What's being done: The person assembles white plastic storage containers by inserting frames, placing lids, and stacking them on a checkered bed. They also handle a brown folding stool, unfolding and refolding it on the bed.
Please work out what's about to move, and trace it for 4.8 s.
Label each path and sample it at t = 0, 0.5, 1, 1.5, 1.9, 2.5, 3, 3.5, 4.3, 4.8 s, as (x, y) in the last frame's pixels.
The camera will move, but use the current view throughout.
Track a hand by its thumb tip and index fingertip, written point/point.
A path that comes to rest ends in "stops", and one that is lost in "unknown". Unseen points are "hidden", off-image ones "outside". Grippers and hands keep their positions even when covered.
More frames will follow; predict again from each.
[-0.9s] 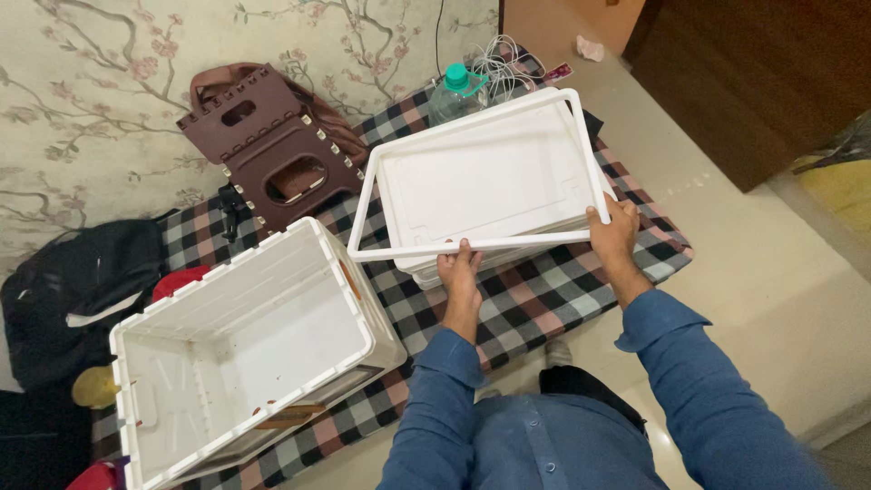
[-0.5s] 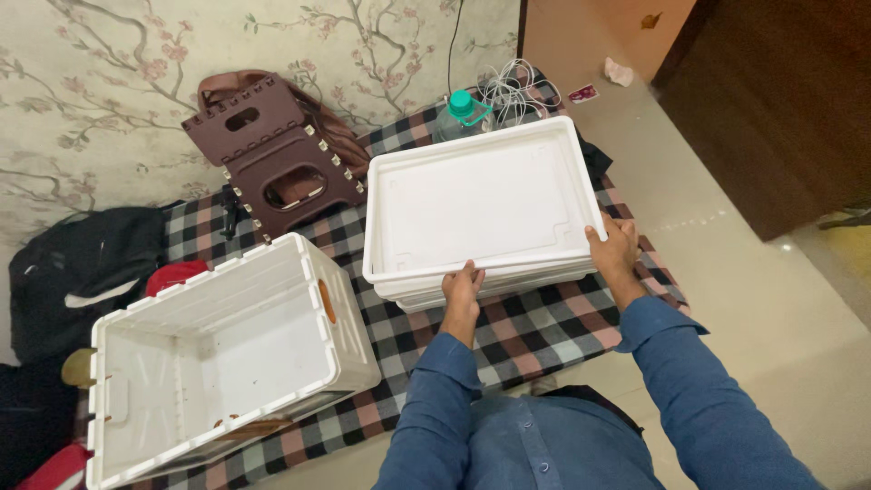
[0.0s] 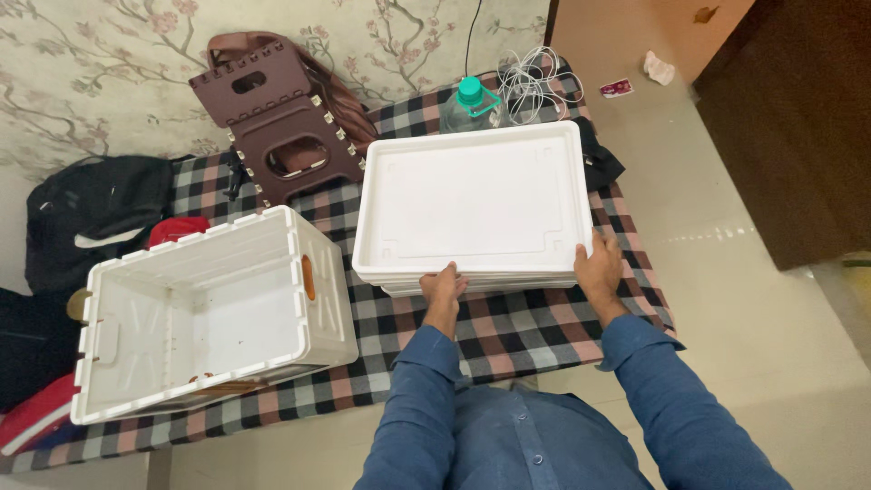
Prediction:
white rectangular plastic frame: (474, 201) (473, 204) (477, 176) stops
open white storage box with brown handles: (208, 316) (208, 316) (208, 316) (208, 316) (208, 316) (197, 303) (203, 294) (205, 293) (213, 299) (217, 308)
left hand: (453, 262)/(443, 271) (444, 278)/(446, 278) (374, 299)/(374, 291) (265, 377)/(249, 364) (267, 389)/(244, 350) (268, 360)/(240, 333) (144, 401)/(131, 387) (113, 410)/(89, 392) (104, 407)/(57, 396) (126, 379)/(124, 372)
right hand: (579, 248)/(594, 230) (577, 239)/(597, 217) (472, 255)/(476, 234) (294, 351)/(281, 334) (268, 359)/(255, 353) (239, 359)/(234, 348) (173, 378)/(166, 364) (121, 393)/(141, 378) (125, 381)/(147, 368) (127, 382)/(151, 369)

